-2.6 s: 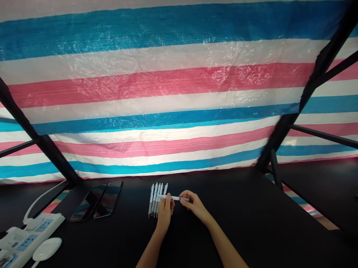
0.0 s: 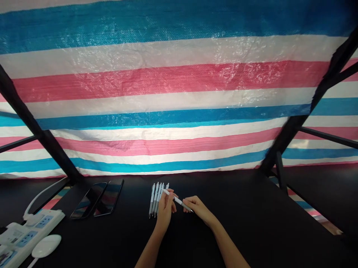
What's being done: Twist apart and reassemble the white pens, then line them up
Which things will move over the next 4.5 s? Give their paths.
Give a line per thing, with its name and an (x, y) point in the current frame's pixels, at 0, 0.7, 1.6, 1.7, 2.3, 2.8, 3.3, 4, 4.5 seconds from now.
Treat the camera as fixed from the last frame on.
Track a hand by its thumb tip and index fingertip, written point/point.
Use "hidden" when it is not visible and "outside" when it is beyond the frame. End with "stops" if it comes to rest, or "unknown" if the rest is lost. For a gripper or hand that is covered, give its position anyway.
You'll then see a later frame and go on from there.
white pen with grey grip: (178, 200) (176, 196) (176, 210) (177, 210) (176, 206) (176, 202) (174, 196) (172, 199) (177, 203)
left hand: (173, 192)/(173, 192) (159, 188)/(168, 191) (168, 188)/(170, 204) (169, 189)/(171, 204) (168, 188)/(171, 201) (165, 187)/(173, 192) (172, 191)/(170, 186) (170, 197)/(172, 197) (156, 193)/(156, 191)
right hand: (182, 199)/(184, 213) (184, 192)/(185, 203) stops

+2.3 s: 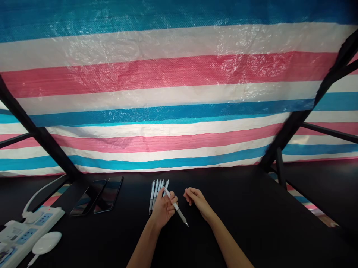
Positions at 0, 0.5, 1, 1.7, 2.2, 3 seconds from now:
white pen with grey grip: (176, 206) (176, 201) (174, 194) (172, 197) (177, 201) (177, 201)
white pen: (152, 196) (152, 196) (152, 196) (152, 196) (153, 193) (165, 199)
white pen: (156, 194) (156, 194) (156, 194) (156, 194) (158, 194) (171, 200)
white pen: (159, 187) (159, 187) (159, 187) (159, 187) (159, 187) (171, 199)
white pen: (162, 185) (162, 185) (162, 185) (162, 185) (162, 185) (173, 199)
white pen: (167, 185) (167, 185) (167, 185) (167, 185) (167, 185) (177, 199)
left hand: (168, 185)/(171, 198) (164, 184)/(173, 188) (172, 187)/(170, 183) (170, 194)/(172, 193) (156, 190)/(155, 187) (166, 194)/(165, 193)
right hand: (185, 188)/(185, 197) (185, 188)/(185, 198) (185, 188)/(185, 198) (185, 188)/(185, 198) (185, 188)/(185, 198) (189, 188)/(186, 190)

